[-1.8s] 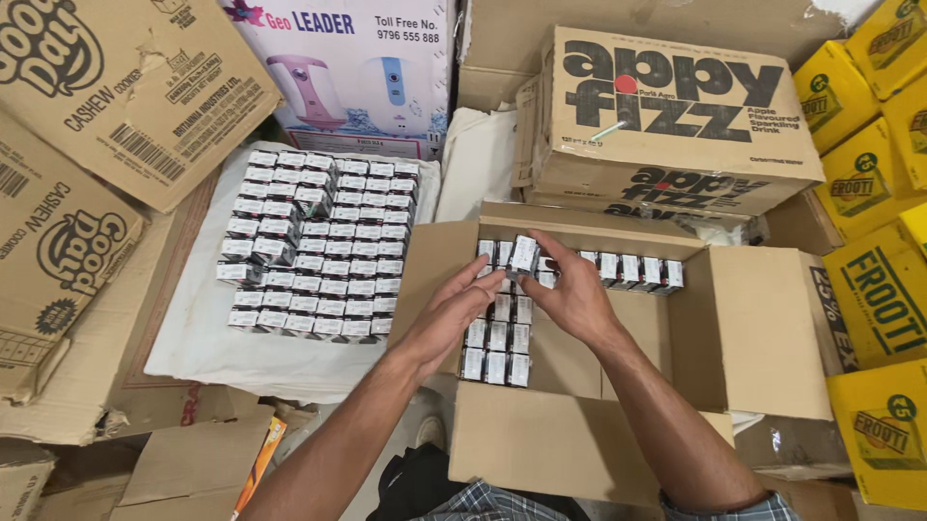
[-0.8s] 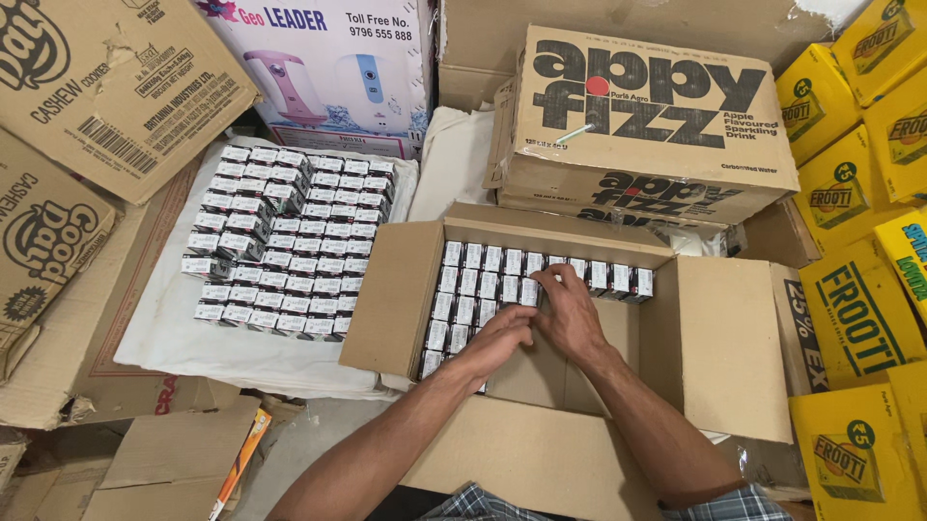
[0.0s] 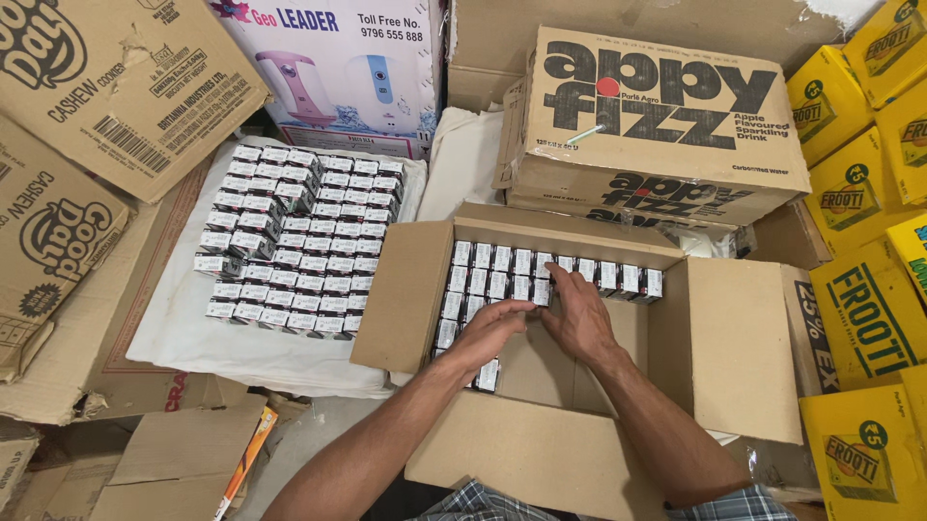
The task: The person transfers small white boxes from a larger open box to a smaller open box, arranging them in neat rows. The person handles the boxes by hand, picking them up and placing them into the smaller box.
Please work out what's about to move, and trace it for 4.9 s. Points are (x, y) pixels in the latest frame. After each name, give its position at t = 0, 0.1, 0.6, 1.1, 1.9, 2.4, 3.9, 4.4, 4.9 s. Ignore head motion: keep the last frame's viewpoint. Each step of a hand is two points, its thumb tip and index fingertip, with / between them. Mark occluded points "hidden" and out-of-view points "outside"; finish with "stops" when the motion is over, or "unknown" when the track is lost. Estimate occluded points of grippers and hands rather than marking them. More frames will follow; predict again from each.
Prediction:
small white-topped Appy drink carton: (210, 263) (210, 263) (210, 263) (210, 263) (210, 263) (210, 266) (528, 242) (573, 293) (563, 295)
left hand: (520, 327)/(535, 304) (513, 322)/(527, 298) (448, 302)/(454, 257) (309, 291)/(306, 243) (172, 295)/(151, 266) (197, 293)/(190, 263) (509, 300)/(513, 259) (583, 345)/(568, 311) (582, 332)/(568, 314)
right hand: (546, 316)/(548, 267) (544, 312)/(552, 262) (516, 290)/(522, 247) (378, 288)/(375, 234) (213, 294)/(224, 261) (196, 295)/(220, 259) (528, 271)/(536, 226) (585, 317)/(583, 277) (568, 323)/(569, 282)

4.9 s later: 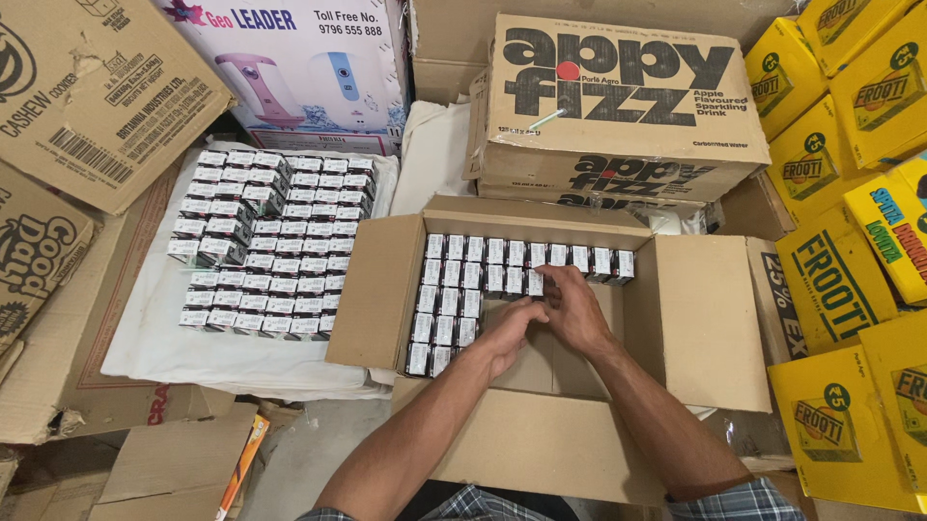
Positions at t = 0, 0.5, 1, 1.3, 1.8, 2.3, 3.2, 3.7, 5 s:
small white-topped Appy drink carton: (216, 247) (216, 247) (216, 247) (216, 247) (216, 247) (216, 247) (215, 251) (222, 261) (315, 252)
left hand: (549, 318)/(539, 302) (550, 307)/(547, 298) (545, 296)/(537, 295) (526, 290)/(527, 296) (441, 285)/(443, 235) (302, 291)/(300, 240) (185, 286)/(184, 269) (180, 273)/(183, 263) (309, 269)/(283, 248)
right hand: (538, 310)/(537, 270) (550, 306)/(544, 282) (551, 305)/(544, 283) (551, 296)/(549, 277) (526, 284)/(532, 245) (368, 278)/(369, 225) (204, 276)/(205, 238) (214, 278)/(208, 252) (317, 300)/(309, 252)

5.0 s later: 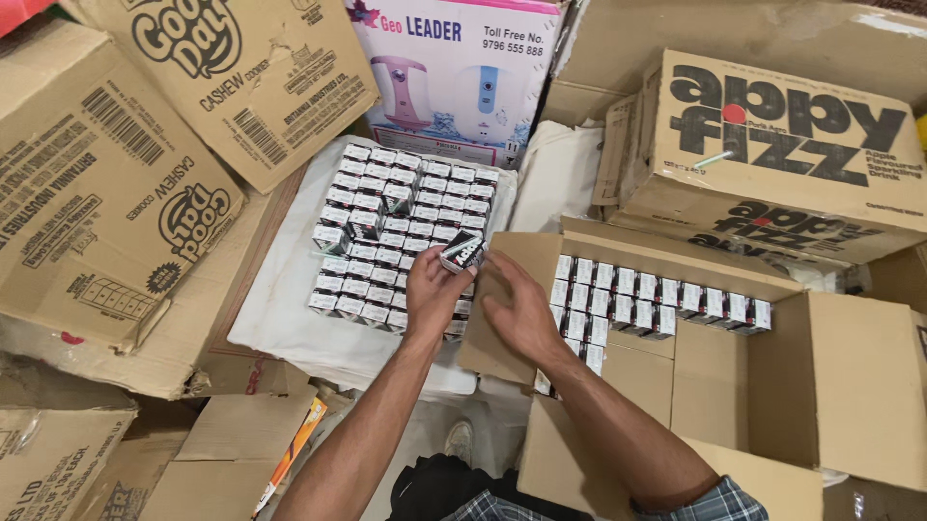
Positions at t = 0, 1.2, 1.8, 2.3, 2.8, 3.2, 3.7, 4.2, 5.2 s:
small white-topped Appy drink carton: (461, 253) (694, 321) (693, 325) (690, 322) (682, 323) stops
small white-topped Appy drink carton: (329, 234) (329, 234) (329, 234) (329, 234) (329, 234) (329, 234) (329, 234) (329, 234) (358, 228)
left hand: (478, 272)/(447, 247) (706, 344)/(705, 308) (696, 341)/(700, 315) (689, 341)/(692, 307) (661, 323)/(666, 265) (545, 311)/(549, 241) (381, 294)/(370, 236) (306, 271)/(293, 234) (323, 245)/(337, 233)
right hand: (488, 303)/(484, 255) (717, 378)/(713, 338) (702, 368)/(704, 335) (719, 358)/(707, 338) (705, 331)/(725, 284) (587, 308)/(593, 255) (448, 282)/(452, 234) (344, 282)/(353, 245) (337, 253)/(364, 217)

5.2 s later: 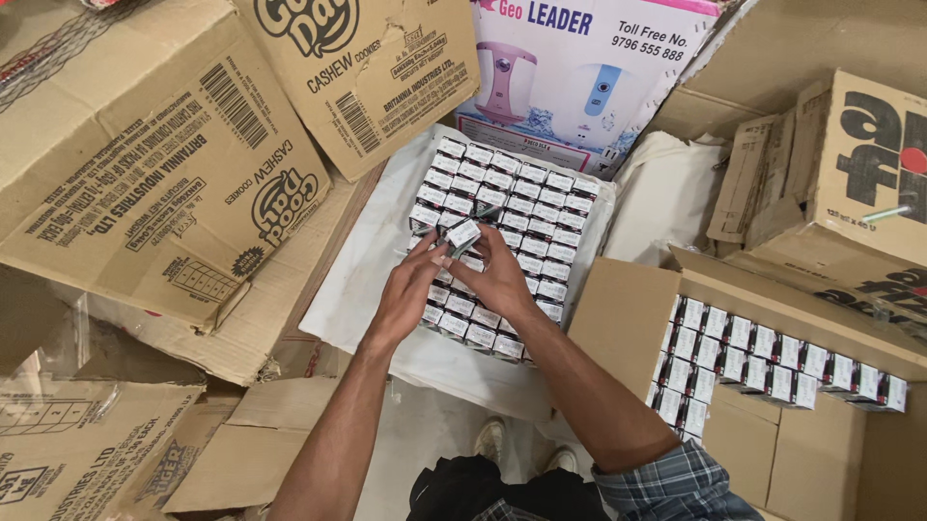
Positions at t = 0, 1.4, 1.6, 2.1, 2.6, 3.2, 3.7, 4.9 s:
small white-topped Appy drink carton: (461, 236) (848, 398) (868, 415) (878, 417) (847, 402) (854, 405) hidden (840, 404)
left hand: (439, 262)/(448, 245) (860, 431)/(879, 384) (893, 453)/(902, 407) (895, 443)/(906, 407) (866, 427)/(886, 397) (857, 421)/(890, 384) (815, 410)/(822, 337) (472, 298)/(453, 259)
right hand: (444, 266)/(471, 226) (903, 459)/(902, 397) outside/(921, 413) outside (912, 473)/(894, 423) (914, 453)/(903, 414) (877, 430)/(885, 364) (516, 284)/(508, 246)

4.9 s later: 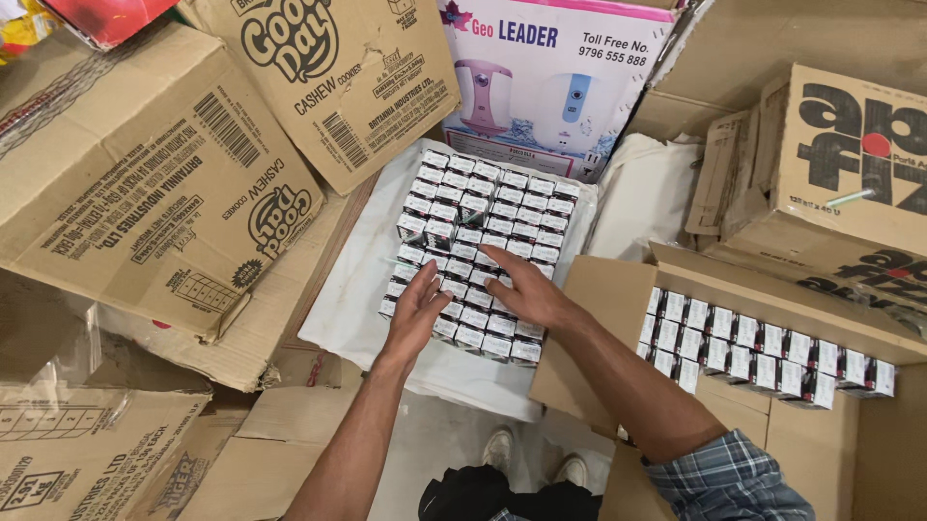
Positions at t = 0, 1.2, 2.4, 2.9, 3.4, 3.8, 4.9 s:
small white-topped Appy drink carton: (439, 230) (463, 245) (629, 313) (767, 371) (856, 396) (871, 404) (839, 398)
left hand: (449, 296)/(433, 261) (471, 270)/(454, 243) (646, 358)/(623, 276) (790, 412)/(809, 330) (892, 433)/outside (905, 439)/outside (884, 415)/(917, 381)
right hand: (491, 281)/(483, 246) (461, 270)/(464, 240) (667, 347)/(668, 290) (814, 428)/(825, 367) outside outside outside

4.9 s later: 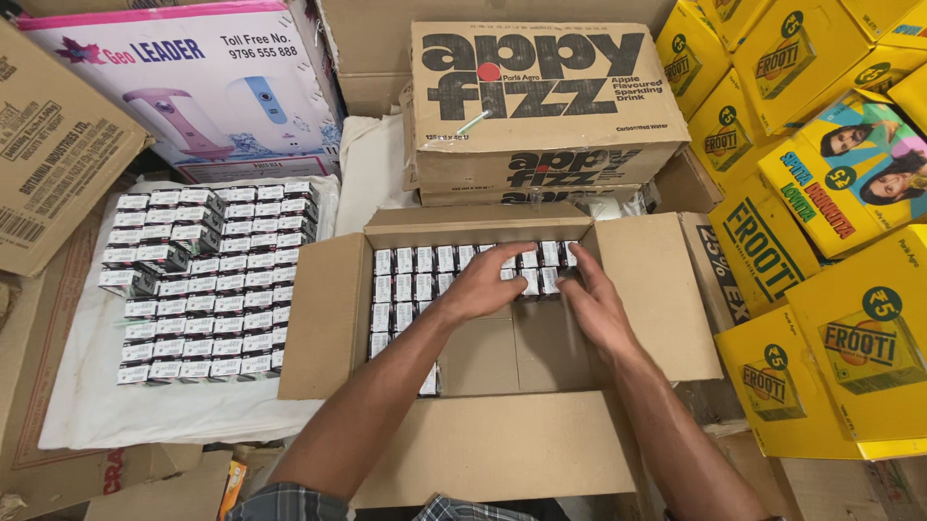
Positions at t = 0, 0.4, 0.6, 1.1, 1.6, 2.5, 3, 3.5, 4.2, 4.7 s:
small white-topped Appy drink carton: (119, 278) (119, 278) (119, 278) (119, 278) (119, 278) (109, 282) (137, 253) (291, 210) (535, 246) (573, 273)
left hand: (519, 282)/(537, 245) (428, 279)/(445, 226) (372, 298)/(382, 247) (226, 315)/(225, 258) (124, 320)/(114, 281) (56, 300)/(79, 285) (76, 283)/(96, 257) (243, 252)/(254, 216) (472, 243)/(491, 239) (548, 287)/(549, 303)
right hand: (556, 280)/(570, 244) (511, 266)/(516, 226) (449, 268)/(455, 228) (296, 279)/(290, 234) (179, 285)/(180, 252) (67, 284)/(115, 277) (67, 255)/(132, 248) (259, 211)/(292, 207) (523, 258)/(541, 229) (572, 297)/(572, 259)

